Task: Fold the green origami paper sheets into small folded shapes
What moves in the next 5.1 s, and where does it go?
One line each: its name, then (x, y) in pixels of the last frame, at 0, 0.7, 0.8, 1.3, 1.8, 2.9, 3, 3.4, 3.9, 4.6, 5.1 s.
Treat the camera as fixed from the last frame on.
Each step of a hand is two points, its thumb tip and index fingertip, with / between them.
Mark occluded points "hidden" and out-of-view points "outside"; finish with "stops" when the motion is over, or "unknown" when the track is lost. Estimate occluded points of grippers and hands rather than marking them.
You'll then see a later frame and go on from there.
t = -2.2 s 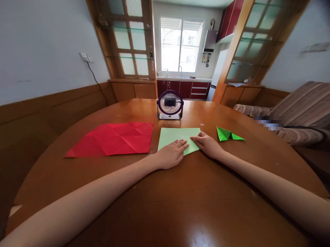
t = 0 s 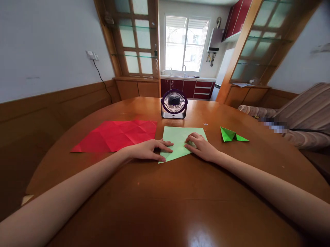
left hand: (167, 162)/(175, 153) (166, 163)/(176, 153) (166, 164)/(176, 153) (164, 164)/(176, 153) (162, 165)/(172, 162) (172, 168)/(173, 163) (172, 168)/(174, 163) (176, 170)/(179, 159) (178, 171)/(179, 161) (183, 171)/(182, 157) (183, 160)/(185, 157)

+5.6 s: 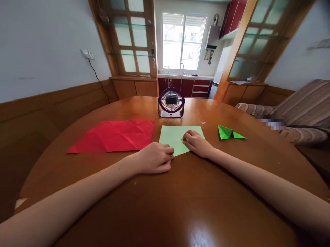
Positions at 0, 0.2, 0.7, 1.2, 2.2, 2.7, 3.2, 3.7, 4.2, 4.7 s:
light green origami paper sheet: (178, 139) (179, 140) (178, 141) (178, 141) (178, 145) (176, 140) (172, 139) (164, 143) (171, 148) (177, 156)
left hand: (171, 161)/(168, 164) (167, 162)/(166, 165) (159, 164)/(162, 168) (154, 166)/(148, 174) (165, 147)/(167, 136) (161, 139)/(162, 123) (151, 133)/(149, 120) (148, 131)/(136, 109) (161, 150)/(164, 143) (165, 161)/(170, 157)
right hand: (183, 141)/(183, 142) (184, 141)/(183, 142) (184, 141)/(184, 142) (184, 141)/(183, 142) (193, 147)/(190, 148) (194, 147)/(191, 149) (191, 152)/(187, 153) (191, 155)/(189, 158) (190, 147)/(187, 149) (190, 148)/(183, 139)

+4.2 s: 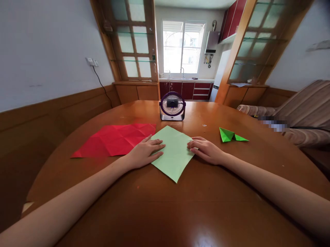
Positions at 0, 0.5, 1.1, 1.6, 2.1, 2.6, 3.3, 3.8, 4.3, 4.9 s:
light green origami paper sheet: (173, 151) (179, 159) (179, 164) (181, 164) (182, 164) (181, 165) (178, 168) stops
left hand: (163, 153)/(166, 147) (167, 164)/(172, 160) (175, 155)/(176, 146) (173, 150)/(177, 143) (171, 150)/(173, 142) (168, 150)/(169, 142) (172, 155)/(179, 146) stops
right hand: (192, 150)/(189, 152) (191, 151)/(185, 143) (192, 144)/(190, 141) (192, 144)/(195, 142) (195, 143)/(195, 140) (197, 150)/(191, 148) (195, 167)/(185, 162) (194, 172)/(184, 163) (194, 171)/(184, 164) (193, 167)/(186, 163)

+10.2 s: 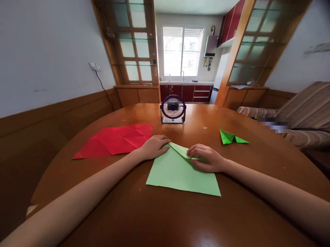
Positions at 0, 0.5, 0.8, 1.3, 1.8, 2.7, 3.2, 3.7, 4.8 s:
light green origami paper sheet: (181, 170) (186, 161) (184, 154) (185, 153) (186, 152) (185, 146) stops
left hand: (170, 147)/(172, 142) (166, 140)/(166, 144) (161, 141)/(163, 137) (171, 167)/(178, 153) (173, 171)/(178, 164) (173, 154)/(171, 160) (178, 159)/(177, 159) (178, 161)/(173, 163) (174, 161)/(187, 160)
right hand: (194, 162)/(190, 160) (197, 142)/(198, 133) (188, 158)/(183, 152) (193, 159)/(185, 153) (196, 155)/(190, 152) (205, 165)/(194, 155) (203, 147)/(212, 156) (203, 152)/(214, 156) (200, 150)/(201, 149)

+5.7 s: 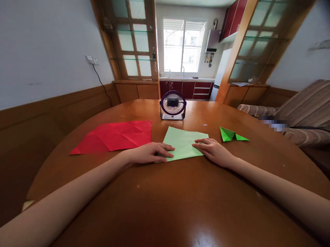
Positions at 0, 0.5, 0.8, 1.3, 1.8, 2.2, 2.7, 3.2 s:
light green origami paper sheet: (183, 143) (183, 144) (183, 144) (183, 143) (183, 143) (183, 143) (183, 144) (183, 152)
left hand: (167, 162)/(176, 158) (159, 164)/(170, 158) (157, 165)/(171, 156) (170, 165)/(176, 163) (181, 172)/(186, 160) (180, 168)/(181, 162) (170, 149)/(168, 153) (168, 149)/(170, 138)
right hand: (200, 149)/(191, 146) (200, 149)/(192, 146) (200, 149)/(191, 146) (200, 149)/(191, 146) (200, 148)/(191, 146) (200, 148)/(194, 142) (201, 146)/(198, 139) (206, 148)/(200, 140)

